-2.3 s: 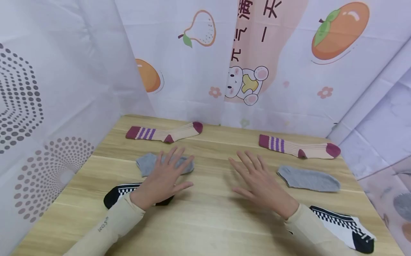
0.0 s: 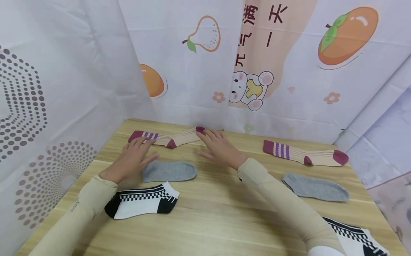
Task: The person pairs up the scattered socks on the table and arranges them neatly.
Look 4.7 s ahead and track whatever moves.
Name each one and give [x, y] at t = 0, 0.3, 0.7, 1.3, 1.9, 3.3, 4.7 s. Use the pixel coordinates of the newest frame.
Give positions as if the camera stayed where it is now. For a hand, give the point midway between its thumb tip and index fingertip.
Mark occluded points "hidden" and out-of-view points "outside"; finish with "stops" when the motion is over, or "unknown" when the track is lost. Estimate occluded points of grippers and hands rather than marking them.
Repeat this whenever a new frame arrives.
beige sock with purple stripes: [169, 139] [169, 139] [169, 139] [169, 139] [170, 140] [172, 139] [201, 145]
left hand: [153, 148] [149, 144] [147, 145] [151, 140] [142, 133] [134, 137] [158, 141]
right hand: [195, 143] [193, 142] [194, 136] [190, 129] [196, 133] [206, 132] [239, 142]

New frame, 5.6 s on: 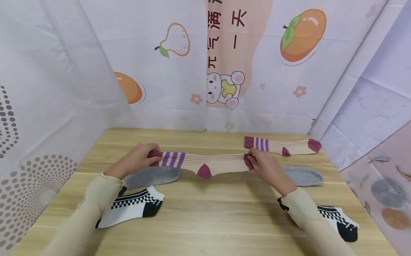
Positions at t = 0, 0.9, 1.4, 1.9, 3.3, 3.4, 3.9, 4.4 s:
beige sock with purple stripes: [203, 164] [221, 186] [227, 210] [229, 217] stops
left hand: [158, 159] [174, 179] [182, 199] [186, 213] [208, 173] [211, 171] [221, 163] [231, 153]
right hand: [248, 158] [269, 181] [272, 198] [271, 203] [288, 188] [290, 187] [296, 180] [303, 174]

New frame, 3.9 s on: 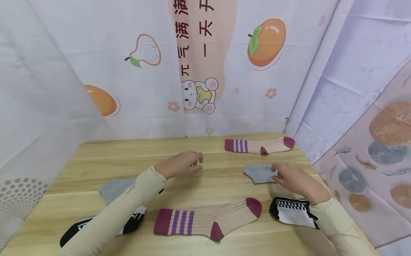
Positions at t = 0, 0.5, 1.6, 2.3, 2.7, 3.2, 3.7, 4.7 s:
left hand: [200, 168] [210, 157] [226, 142] [229, 141] [230, 141] [226, 144] [223, 143] [216, 140]
right hand: [272, 178] [278, 171] [287, 147] [285, 136] [284, 139] [287, 145] [291, 139] [292, 142]

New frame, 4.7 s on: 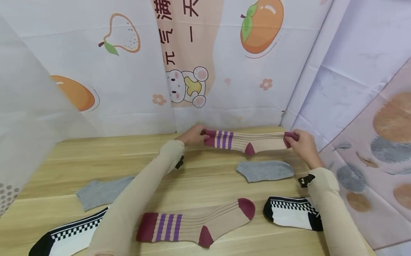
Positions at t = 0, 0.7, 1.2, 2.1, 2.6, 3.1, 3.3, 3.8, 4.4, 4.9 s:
beige sock with purple stripes: [249, 142] [237, 142] [226, 145] [214, 155] [210, 164] [205, 174] [203, 181] [198, 196] [195, 213] [195, 224]
left hand: [207, 136] [190, 137] [179, 142] [161, 153] [154, 163] [146, 174] [143, 180] [135, 196] [131, 211] [131, 225]
right hand: [288, 137] [278, 134] [269, 136] [259, 145] [257, 152] [252, 161] [251, 169] [249, 183] [246, 199] [242, 208]

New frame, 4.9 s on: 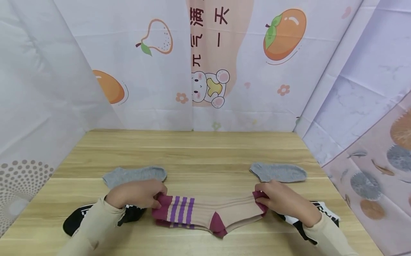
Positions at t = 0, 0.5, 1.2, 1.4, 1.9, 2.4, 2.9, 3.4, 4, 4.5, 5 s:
beige sock with purple stripes: [214, 213] [214, 215] [214, 214] [213, 214] [213, 204] [214, 190] [213, 177] [211, 166] [210, 155] [211, 148] [212, 139]
left hand: [157, 208] [162, 210] [201, 229] [202, 234] [202, 219] [201, 204] [200, 190] [198, 179] [197, 168] [201, 156] [203, 146]
right hand: [258, 202] [256, 203] [233, 212] [224, 222] [221, 212] [220, 196] [219, 185] [217, 173] [213, 164] [216, 153] [218, 140]

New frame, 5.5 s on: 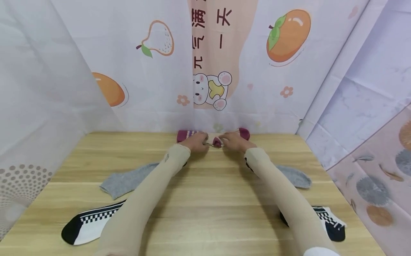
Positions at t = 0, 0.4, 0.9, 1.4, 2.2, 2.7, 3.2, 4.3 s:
gray ankle sock: [128, 181] [128, 181] [128, 181] [128, 181] [128, 181] [114, 185] [119, 186] [132, 176]
left hand: [206, 144] [209, 146] [200, 151] [173, 156] [115, 158] [102, 181] [105, 180] [117, 166]
right hand: [219, 139] [222, 143] [212, 148] [189, 150] [158, 156] [153, 166] [158, 172] [170, 160]

